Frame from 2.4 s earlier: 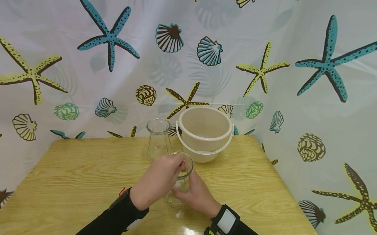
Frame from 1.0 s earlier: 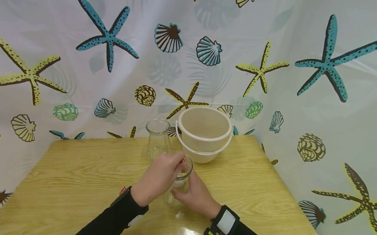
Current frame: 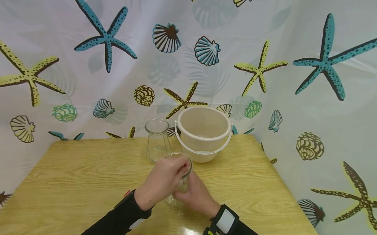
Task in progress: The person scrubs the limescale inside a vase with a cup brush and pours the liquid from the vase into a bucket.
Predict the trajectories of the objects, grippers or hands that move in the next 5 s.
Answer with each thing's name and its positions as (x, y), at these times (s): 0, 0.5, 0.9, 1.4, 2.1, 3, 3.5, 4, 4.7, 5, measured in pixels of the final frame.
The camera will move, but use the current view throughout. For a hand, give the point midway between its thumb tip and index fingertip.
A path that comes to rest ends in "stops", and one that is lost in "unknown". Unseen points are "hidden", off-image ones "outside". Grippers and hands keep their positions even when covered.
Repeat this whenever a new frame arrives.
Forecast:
pink-handled cup brush with white sponge head: (183, 177) (179, 172) (178, 172) (179, 176) hidden (178, 177) (180, 175) (177, 169) (178, 177) (178, 176)

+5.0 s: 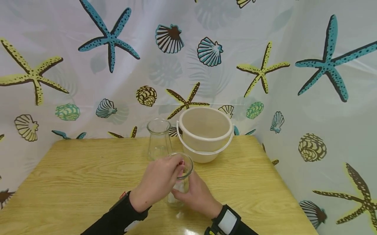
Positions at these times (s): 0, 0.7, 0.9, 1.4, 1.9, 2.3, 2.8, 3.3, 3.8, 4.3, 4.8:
pink-handled cup brush with white sponge head: (180, 176) (175, 173) (175, 172) (167, 163) (173, 174) (175, 180) (168, 174) (168, 174) (172, 175) (168, 165) (171, 171)
left hand: (185, 164) (178, 159) (176, 157) (164, 147) (173, 160) (177, 168) (170, 159) (170, 161) (175, 165) (170, 154) (172, 160)

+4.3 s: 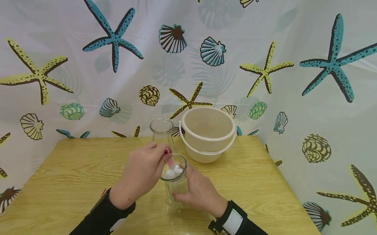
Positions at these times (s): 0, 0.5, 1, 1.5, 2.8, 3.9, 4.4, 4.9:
pink-handled cup brush with white sponge head: (171, 164) (174, 171) (174, 169) (172, 165) (176, 171) (176, 170) (178, 176) (176, 171)
left hand: (173, 154) (175, 159) (175, 158) (173, 155) (176, 162) (176, 163) (182, 164) (174, 158)

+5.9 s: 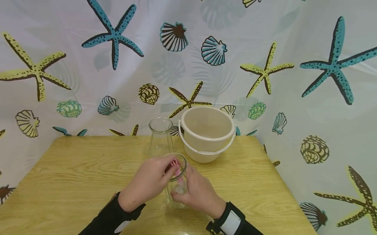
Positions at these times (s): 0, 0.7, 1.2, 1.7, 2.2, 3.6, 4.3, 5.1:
pink-handled cup brush with white sponge head: (179, 179) (169, 168) (174, 173) (174, 174) (171, 169) (170, 166) (174, 173) (173, 166)
left hand: (180, 164) (168, 150) (176, 161) (177, 160) (174, 154) (172, 154) (177, 162) (176, 157)

